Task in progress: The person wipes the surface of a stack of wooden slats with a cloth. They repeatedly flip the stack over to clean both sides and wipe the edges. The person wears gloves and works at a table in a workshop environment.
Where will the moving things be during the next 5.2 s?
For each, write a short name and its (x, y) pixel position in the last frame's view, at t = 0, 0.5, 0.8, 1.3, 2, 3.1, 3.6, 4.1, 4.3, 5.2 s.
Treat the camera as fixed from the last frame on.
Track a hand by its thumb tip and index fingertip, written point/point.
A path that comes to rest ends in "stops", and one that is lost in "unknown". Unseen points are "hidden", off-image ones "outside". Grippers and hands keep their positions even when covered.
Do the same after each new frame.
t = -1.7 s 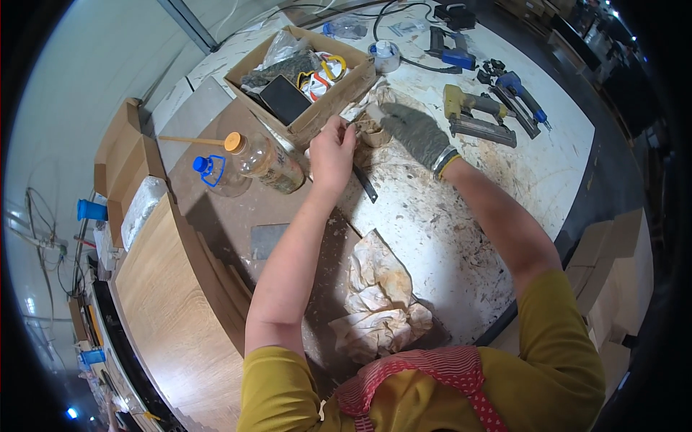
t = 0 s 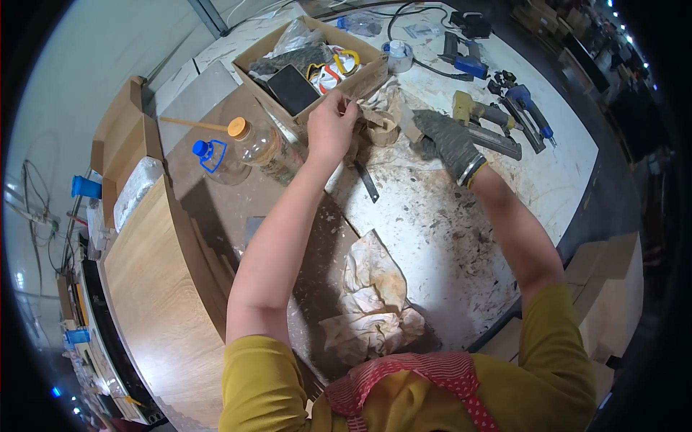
small sanding sponge block: (410, 124) (394, 120) (409, 132) (401, 136) (412, 132) (452, 381) (429, 412) (366, 413) (365, 408) (333, 416)
small wooden-handled brush: (370, 114) (362, 109) (357, 110) (375, 125) (369, 122) (377, 152) hidden hidden hidden hidden
left hand: (353, 105)/(346, 109) (342, 98)/(336, 109) (332, 110)/(335, 117) (349, 134)/(353, 140) (349, 116)/(343, 122) (244, 153)/(239, 156) (149, 357)/(145, 338) (147, 343)/(139, 326) stops
right hand: (411, 128)/(408, 117) (402, 128)/(401, 110) (406, 154)/(404, 137) (396, 157)/(393, 143) (416, 133)/(408, 131) (456, 390)/(445, 377) (429, 419)/(424, 405) (367, 419)/(375, 410) (363, 414)/(373, 404) (335, 420)/(339, 415)

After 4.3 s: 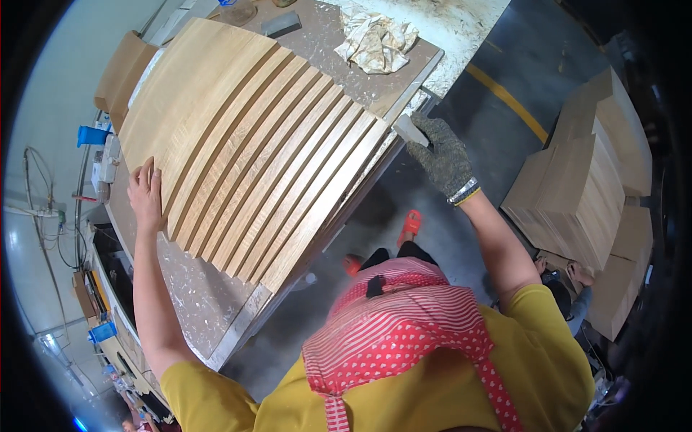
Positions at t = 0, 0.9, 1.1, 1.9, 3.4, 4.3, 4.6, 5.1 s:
small sanding sponge block: (410, 131) (381, 161) (349, 204) (372, 188) (361, 141) (251, 292) (320, 165) (337, 137)
left hand: (154, 172)/(149, 159) (155, 169)/(150, 158) (156, 166)/(152, 154) (158, 157)/(154, 147) (155, 168)/(153, 159) (159, 160)/(156, 150) (156, 169)/(152, 160) (154, 171)/(151, 162)
right hand: (412, 143)/(416, 119) (385, 174)/(386, 149) (355, 218)/(352, 191) (369, 203)/(376, 177) (355, 159)/(366, 131) (264, 299)/(256, 287) (317, 189)/(318, 160) (342, 149)/(340, 124)

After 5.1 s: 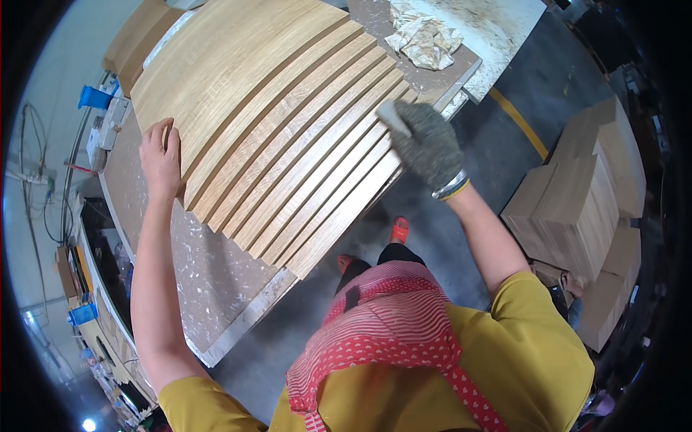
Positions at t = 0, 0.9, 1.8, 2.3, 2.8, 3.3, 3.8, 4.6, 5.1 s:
small sanding sponge block: (393, 118) (414, 120) (246, 281) (416, 62) (264, 209) (382, 84) (307, 134) (396, 42) (234, 185)
left hand: (172, 130)/(169, 120) (177, 126)/(174, 117) (183, 118)/(178, 110) (178, 111)/(174, 97) (184, 104)/(178, 90) (181, 110)/(176, 97) (182, 109)/(177, 96) (182, 110)/(176, 97) (185, 108)/(182, 92)
right hand: (396, 130)/(398, 106) (404, 137)/(417, 112) (262, 290)/(250, 266) (415, 78)/(421, 57) (279, 224)/(267, 199) (377, 102)/(383, 77) (314, 152)/(314, 122) (396, 56)/(404, 37) (245, 200)/(240, 171)

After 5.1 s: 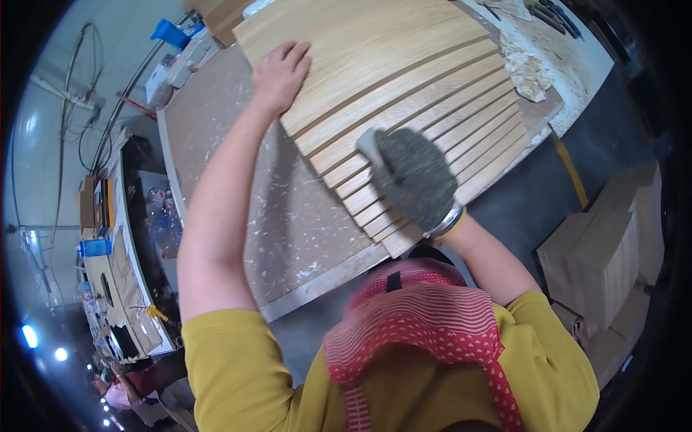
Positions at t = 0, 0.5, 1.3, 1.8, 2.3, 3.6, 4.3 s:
small sanding sponge block: (370, 147) (495, 80) (351, 131) (489, 57) (431, 61) (311, 123) (509, 35)
left hand: (306, 60)/(304, 45) (301, 66)/(296, 49) (309, 64)/(303, 47) (296, 63)/(291, 47) (299, 65)/(295, 46) (309, 60)/(304, 42) (282, 72)/(283, 53)
right hand: (379, 164)/(381, 136) (490, 93)/(496, 76) (362, 151)/(364, 120) (483, 67)/(491, 53) (436, 77)/(443, 57) (330, 148)/(322, 114) (514, 49)/(516, 33)

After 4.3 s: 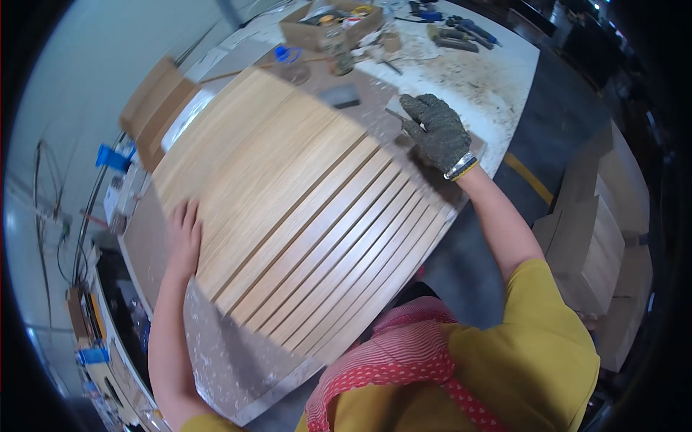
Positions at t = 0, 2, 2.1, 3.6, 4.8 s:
stained white cloth rag: hidden (226, 361) (228, 370) (282, 183) (223, 306)
left hand: (196, 223)/(193, 202) (192, 201)/(207, 188) (193, 201)/(207, 188) (212, 215)/(210, 192) (218, 204)/(214, 185)
right hand: (407, 123)/(408, 101) (221, 366)/(202, 348) (224, 370)/(202, 350) (297, 209)/(289, 191) (246, 322)/(229, 301)

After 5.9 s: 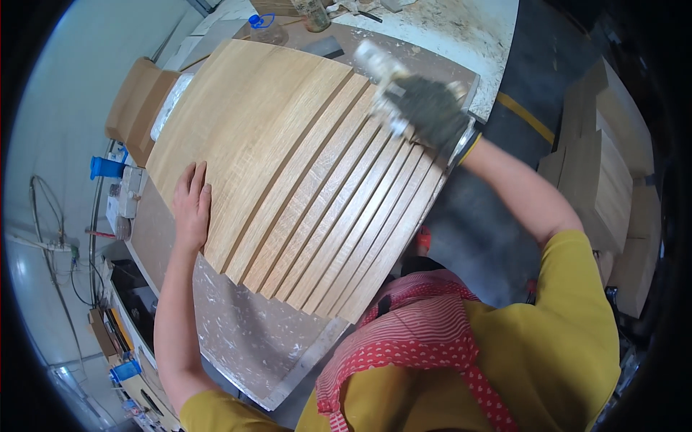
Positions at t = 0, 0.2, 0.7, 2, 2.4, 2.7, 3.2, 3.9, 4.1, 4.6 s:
stained white cloth rag: (389, 89) (434, 94) (292, 234) (367, 190) (462, 114) (397, 162) (308, 344) (318, 352) (353, 276) (348, 265)
left hand: (206, 186)/(202, 164) (208, 187)/(203, 165) (212, 177)/(206, 156) (205, 185)/(201, 163) (206, 185)/(201, 164) (209, 177)/(203, 156) (207, 174)/(201, 154) (212, 169)/(206, 148) (209, 168)/(204, 147) (203, 175)/(200, 155)
right hand: (407, 114)/(392, 99) (441, 94)/(429, 70) (319, 258)/(293, 243) (386, 196)/(364, 182) (469, 110)/(460, 92) (401, 166)/(390, 147) (323, 328)/(296, 322) (324, 353)/(309, 345) (372, 292)/(352, 277) (370, 281)/(347, 271)

